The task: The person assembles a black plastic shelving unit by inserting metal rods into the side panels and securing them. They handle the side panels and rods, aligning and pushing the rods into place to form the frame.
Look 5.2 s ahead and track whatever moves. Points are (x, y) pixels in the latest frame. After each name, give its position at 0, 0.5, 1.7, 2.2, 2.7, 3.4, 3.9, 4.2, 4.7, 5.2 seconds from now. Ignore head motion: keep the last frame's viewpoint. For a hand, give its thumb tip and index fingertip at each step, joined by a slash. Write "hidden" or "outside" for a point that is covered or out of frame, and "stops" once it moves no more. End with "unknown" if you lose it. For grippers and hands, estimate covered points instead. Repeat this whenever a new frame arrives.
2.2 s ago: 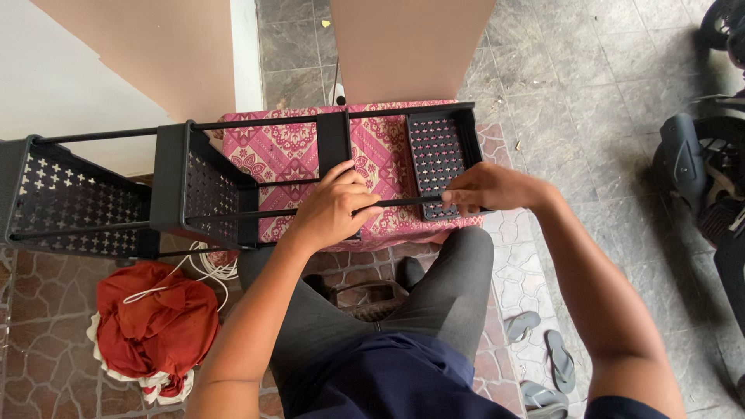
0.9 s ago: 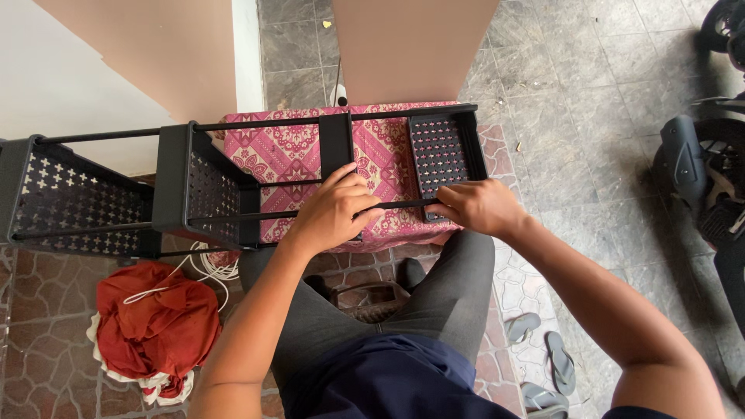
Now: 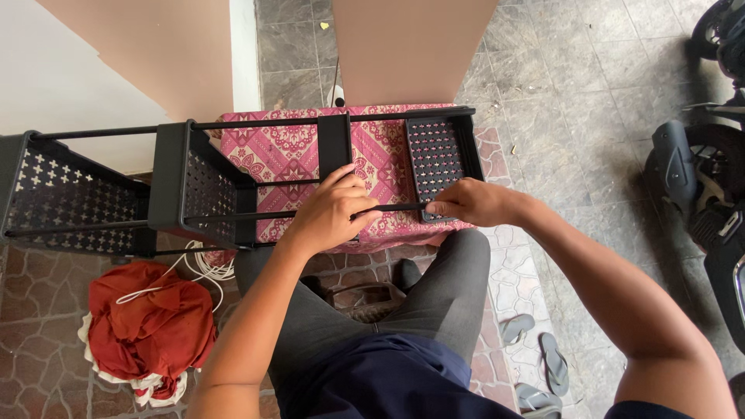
right hand: (430, 209)/(446, 215) (430, 214)/(448, 206) (425, 214)/(443, 206) (480, 178)/(468, 207) (478, 185)/(473, 208) (476, 189)/(474, 204) (469, 186)/(470, 211) (469, 189)/(473, 211) (468, 182)/(462, 208) (463, 186)/(470, 208)

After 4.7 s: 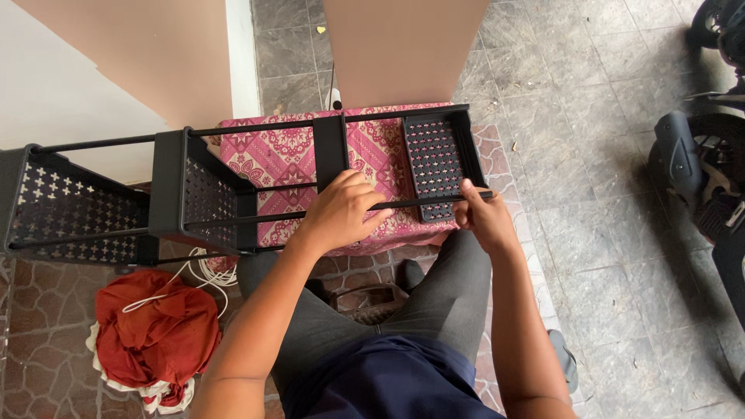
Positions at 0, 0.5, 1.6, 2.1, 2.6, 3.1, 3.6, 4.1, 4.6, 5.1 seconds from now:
right hand: (466, 182)/(461, 208) (461, 185)/(469, 208) (458, 186)/(462, 211) (465, 178)/(470, 215) (451, 181)/(471, 208) (455, 181)/(465, 208) (457, 187)/(465, 205) (462, 181)/(473, 203) (463, 182)/(468, 201) (432, 204)/(433, 196)

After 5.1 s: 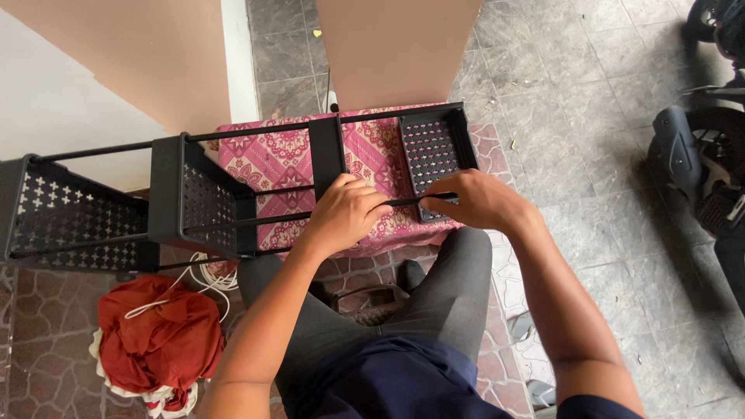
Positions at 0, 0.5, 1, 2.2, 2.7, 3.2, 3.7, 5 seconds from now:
black plastic shelving unit: (199, 198) (201, 199) (200, 200) (201, 202) (199, 215) (198, 215) (171, 221) (69, 293)
black metal rod: (421, 199) (421, 198) (421, 201) (426, 203) (425, 208) (420, 203) (396, 201) (295, 178)
left hand: (391, 209)/(378, 208) (389, 210)/(382, 202) (388, 210)/(380, 207) (349, 217)/(314, 204) (352, 222)/(315, 188) (361, 234)/(345, 189) (334, 231)/(321, 169) (245, 229)/(214, 179)
right hand: (429, 204)/(430, 197) (427, 206)/(423, 194) (424, 206)/(422, 197) (407, 213)/(410, 209) (379, 216)/(375, 210) (383, 214)/(380, 204) (385, 204)/(390, 202) (308, 170)/(322, 161)

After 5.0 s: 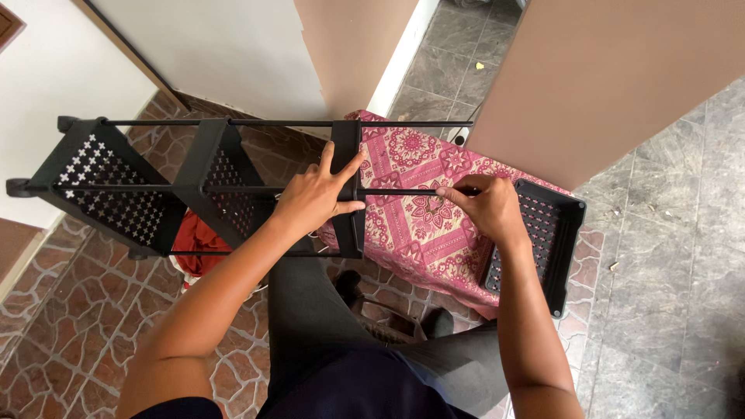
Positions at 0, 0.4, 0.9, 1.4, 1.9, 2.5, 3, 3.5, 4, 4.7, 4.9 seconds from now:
black plastic shelving unit: (221, 189) (221, 187) (227, 177) (228, 173) (233, 173) stops
left hand: (360, 210)/(360, 157) (366, 207)/(362, 190) (372, 190)/(364, 188) (375, 194)/(368, 189) (379, 196)/(371, 190) (378, 198)/(376, 191) (382, 198)/(380, 188) (382, 199)/(383, 190) (384, 194)/(386, 188) (387, 193)/(391, 184) (390, 195)/(391, 186)
right hand: (442, 192)/(456, 190) (453, 193)/(459, 196) (479, 179)/(481, 203) (478, 182)/(483, 205) (481, 183)/(480, 206) (482, 187)/(484, 210) (481, 190)/(478, 202) (480, 184)/(476, 204) stops

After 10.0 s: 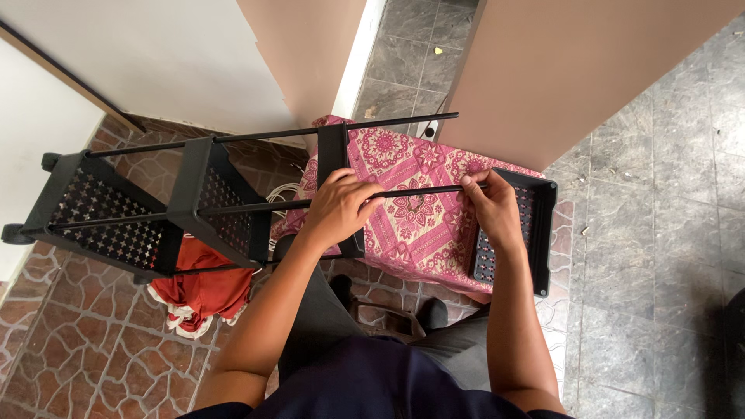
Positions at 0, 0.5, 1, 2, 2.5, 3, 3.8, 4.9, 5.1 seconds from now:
black plastic shelving unit: (216, 203) (215, 202) (217, 202) (217, 201) (217, 200) (214, 201) (217, 198) (189, 215) (185, 228)
black metal rod: (419, 191) (418, 190) (419, 188) (420, 187) (422, 182) (421, 183) (424, 209) (403, 205) (402, 210)
left hand: (382, 200)/(380, 191) (382, 199)/(380, 189) (383, 197)/(380, 189) (382, 198)/(381, 188) (380, 195)/(381, 181) (385, 203)/(379, 181) (348, 168)/(320, 142) (308, 163)/(279, 148) (313, 177)/(283, 160)
right hand: (463, 178)/(465, 185) (466, 178)/(466, 180) (467, 180)/(467, 180) (465, 179)/(460, 179) (428, 179)/(422, 177) (431, 175)/(422, 175) (427, 208)/(417, 195) (389, 175)/(389, 173) (386, 148)/(381, 145)

